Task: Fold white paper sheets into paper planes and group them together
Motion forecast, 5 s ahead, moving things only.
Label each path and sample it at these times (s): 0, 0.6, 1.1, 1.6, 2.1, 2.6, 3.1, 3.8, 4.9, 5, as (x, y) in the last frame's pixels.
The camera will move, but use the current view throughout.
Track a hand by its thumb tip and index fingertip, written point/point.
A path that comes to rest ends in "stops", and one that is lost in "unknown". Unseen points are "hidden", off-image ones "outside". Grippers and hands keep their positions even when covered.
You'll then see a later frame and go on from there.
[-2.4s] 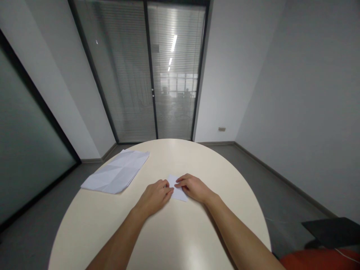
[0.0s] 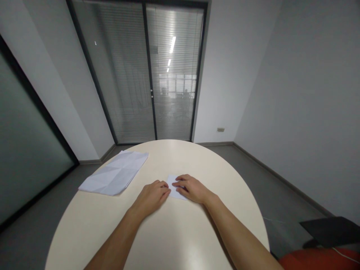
folded white paper boat: (174, 189) (173, 189) (172, 189) (172, 192) (169, 191) (171, 189) (170, 182) (171, 179) (173, 191) (172, 192)
left hand: (169, 191)/(171, 194) (165, 194)/(168, 197) (162, 194)/(166, 195) (166, 191)/(169, 188) (170, 196)/(169, 187) (170, 198)/(171, 189) (167, 189)/(171, 186) (161, 178)/(163, 175) (162, 190)/(171, 187) (163, 190)/(172, 186)
right hand: (178, 189)/(173, 185) (178, 189)/(173, 184) (179, 189)/(173, 184) (178, 187)/(173, 180) (178, 187)/(172, 182) (178, 188)/(172, 183) (175, 186)/(174, 186) (179, 175)/(176, 173) (177, 184)/(171, 178) (175, 187)/(169, 182)

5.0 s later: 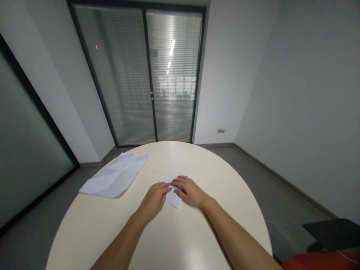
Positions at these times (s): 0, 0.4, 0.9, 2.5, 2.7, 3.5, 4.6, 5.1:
folded white paper boat: (173, 195) (175, 198) (175, 193) (173, 186) (173, 186) (171, 184) (173, 192) (172, 191)
left hand: (164, 193)/(173, 189) (166, 195)/(176, 193) (170, 196)/(174, 190) (167, 191)/(170, 192) (167, 190)/(170, 190) (163, 190)/(168, 179) (170, 197)/(173, 188) (171, 198)/(174, 188)
right hand: (176, 190)/(170, 184) (178, 188)/(172, 186) (179, 188)/(173, 185) (179, 192)/(177, 194) (178, 188)/(177, 190) (180, 183)/(174, 177) (181, 188)/(175, 187) (178, 190)/(174, 188)

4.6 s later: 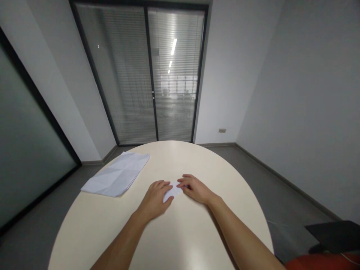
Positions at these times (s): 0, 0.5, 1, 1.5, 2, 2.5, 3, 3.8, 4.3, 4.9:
left hand: (171, 196)/(174, 187) (172, 197)/(175, 187) (172, 198)/(175, 187) (171, 198)/(174, 188) (172, 198)/(174, 188) (172, 198)/(174, 188) (172, 198)/(174, 188) (170, 196)/(173, 186) (169, 191)/(172, 187) (170, 189)/(172, 181)
right hand: (182, 188)/(177, 187) (179, 190)/(176, 188) (181, 191)/(179, 187) (183, 190)/(182, 190) (182, 192)/(182, 192) (182, 191)/(183, 192) (185, 189)/(184, 188) (181, 189)/(179, 184) (180, 185)/(178, 183) (180, 179)/(180, 179)

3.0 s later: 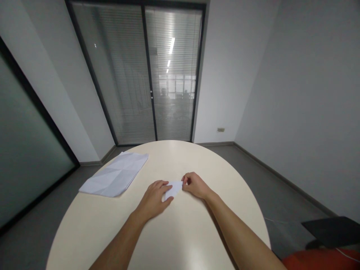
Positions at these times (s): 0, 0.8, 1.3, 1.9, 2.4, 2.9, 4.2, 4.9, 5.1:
left hand: (171, 197)/(173, 187) (168, 195)/(172, 185) (168, 190)/(170, 186) (169, 188)/(171, 181) (165, 185)/(168, 186) (166, 191)/(170, 185) (171, 196)/(174, 188) (168, 190)/(170, 178) (170, 188)/(173, 187)
right hand: (184, 188)/(183, 187) (180, 188)/(177, 184) (179, 184)/(177, 182) (179, 178)/(179, 178) (176, 186)/(177, 186) (174, 200)/(173, 195) (176, 196)/(172, 185) (174, 195)/(172, 181) (174, 193)/(172, 184)

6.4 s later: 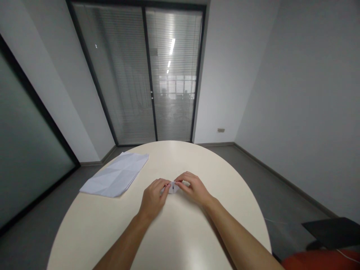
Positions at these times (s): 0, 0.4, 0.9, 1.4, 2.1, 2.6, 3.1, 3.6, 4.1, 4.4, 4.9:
folded white paper boat: (173, 187) (173, 189) (173, 182) (174, 177) (173, 185) (176, 186) (174, 189) (176, 187) (175, 188) (174, 190) (174, 192)
left hand: (169, 185)/(172, 186) (167, 184)/(170, 185) (160, 179)/(161, 178) (154, 177)/(154, 177) (160, 184)/(163, 176) (174, 197)/(173, 183) (175, 197)/(174, 184) (176, 198)/(175, 185) (172, 193)/(174, 185) (168, 192)/(171, 187) (172, 194)/(171, 190)
right hand: (176, 183)/(174, 184) (178, 181)/(176, 181) (186, 173)/(185, 173) (194, 169)/(193, 170) (192, 178)/(191, 179) (192, 176)/(189, 173) (176, 193)/(173, 181) (178, 191)/(181, 179) (180, 188)/(175, 183) (180, 188)/(175, 183) (178, 194)/(174, 188)

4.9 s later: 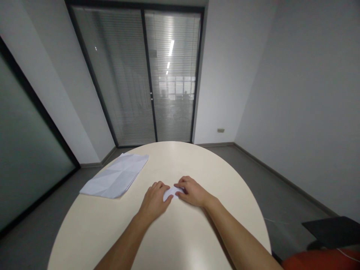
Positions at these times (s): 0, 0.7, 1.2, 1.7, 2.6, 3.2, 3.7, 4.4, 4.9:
folded white paper boat: (173, 192) (173, 192) (173, 191) (174, 189) (173, 183) (190, 166) (211, 157) (211, 159) (212, 162)
left hand: (171, 194)/(170, 190) (171, 194)/(170, 190) (170, 192)/(170, 186) (168, 189)/(172, 182) (161, 185)/(163, 179) (162, 189)/(159, 176) (162, 190)/(160, 178) (157, 187)/(155, 178) (128, 184)/(125, 175)
right hand: (177, 194)/(173, 189) (177, 196)/(174, 188) (178, 195)/(175, 187) (178, 190)/(174, 183) (184, 181)/(180, 180) (201, 170)/(197, 167) (218, 167)/(213, 163) (208, 171)/(205, 164) (191, 178)/(187, 175)

